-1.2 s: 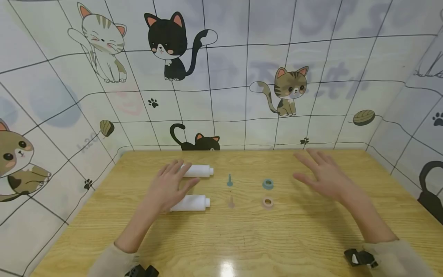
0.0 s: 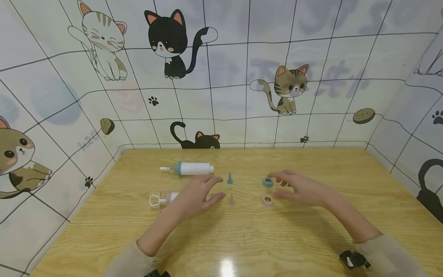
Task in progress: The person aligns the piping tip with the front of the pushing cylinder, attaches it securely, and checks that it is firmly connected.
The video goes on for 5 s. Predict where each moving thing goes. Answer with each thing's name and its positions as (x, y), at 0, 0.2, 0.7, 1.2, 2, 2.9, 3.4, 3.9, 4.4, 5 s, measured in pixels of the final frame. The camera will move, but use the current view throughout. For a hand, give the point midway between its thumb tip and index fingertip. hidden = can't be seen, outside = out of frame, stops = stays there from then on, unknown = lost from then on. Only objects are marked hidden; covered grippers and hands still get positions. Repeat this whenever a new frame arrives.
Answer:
pink piping tip: (232, 200) (232, 200) (232, 200) (231, 198) (232, 192) (238, 184) (240, 183) (244, 183) (246, 185) (251, 183)
pink screw ring: (267, 200) (267, 200) (267, 200) (267, 201) (266, 193) (261, 182) (258, 181) (254, 183) stops
left hand: (226, 188) (230, 191) (235, 196) (238, 197) (238, 193) (243, 187) (245, 186) (248, 187) stops
right hand: (274, 185) (271, 190) (267, 199) (268, 204) (268, 194) (265, 183) (263, 182) (259, 184) stops

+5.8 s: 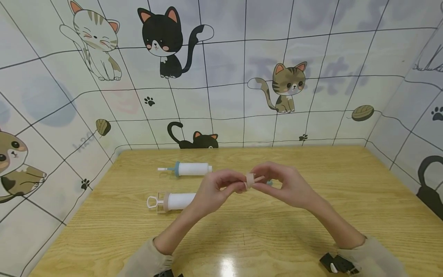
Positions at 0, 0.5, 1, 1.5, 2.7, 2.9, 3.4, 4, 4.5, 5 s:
left hand: (248, 185) (246, 183) (246, 184) (245, 186) (243, 184) (241, 184) (229, 190) (214, 194) (206, 197) (201, 203)
right hand: (256, 182) (254, 185) (252, 188) (250, 190) (253, 186) (254, 185) (255, 184) stops

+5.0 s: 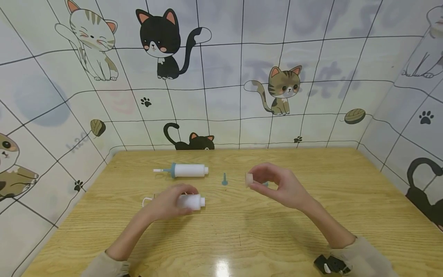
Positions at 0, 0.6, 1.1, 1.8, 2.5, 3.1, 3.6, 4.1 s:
white piping cylinder with pink plunger cap: (180, 202) (182, 203) (192, 196) (206, 190) (218, 188) stops
left hand: (197, 204) (197, 203) (208, 194) (221, 190) (234, 189) (237, 184) stops

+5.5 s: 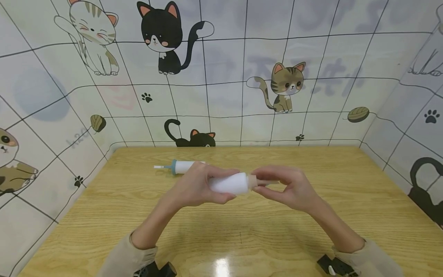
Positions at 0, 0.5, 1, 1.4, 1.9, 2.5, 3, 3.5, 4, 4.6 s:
white piping cylinder with pink plunger cap: (224, 185) (223, 185) (223, 187) (225, 184) (223, 184) (225, 184) (226, 185) (218, 194) (221, 187) (218, 191)
pink piping tip: (264, 182) (264, 182) (264, 182) (265, 180) (264, 180) (265, 179) (265, 179) (258, 190) (261, 183) (260, 190)
pink screw ring: (253, 182) (253, 182) (252, 183) (253, 181) (252, 180) (253, 180) (254, 180) (247, 191) (249, 184) (248, 189)
left hand: (239, 185) (239, 185) (238, 187) (240, 185) (238, 184) (240, 183) (241, 186) (235, 195) stops
right hand: (258, 184) (256, 183) (256, 185) (256, 183) (257, 182) (257, 181) (256, 181) (251, 194) (254, 186) (254, 191)

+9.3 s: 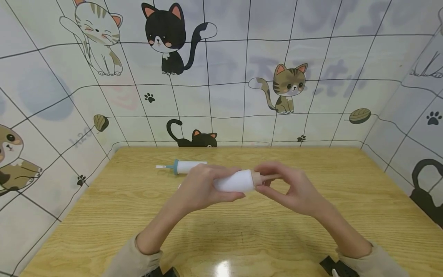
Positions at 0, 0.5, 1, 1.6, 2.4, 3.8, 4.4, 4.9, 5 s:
white piping cylinder with pink plunger cap: (228, 183) (230, 185) (231, 184) (233, 183) (237, 185) (232, 200) stops
pink piping tip: (268, 178) (269, 179) (270, 177) (271, 175) (276, 177) (265, 201) (265, 204) stops
pink screw ring: (257, 179) (259, 180) (258, 179) (260, 178) (266, 179) (257, 200) stops
left hand: (245, 186) (247, 187) (246, 184) (246, 184) (234, 190) (229, 202) (229, 204) (230, 194) (229, 192)
right hand: (259, 180) (262, 181) (261, 179) (263, 177) (270, 178) (259, 205) (259, 207) (261, 196) (262, 193)

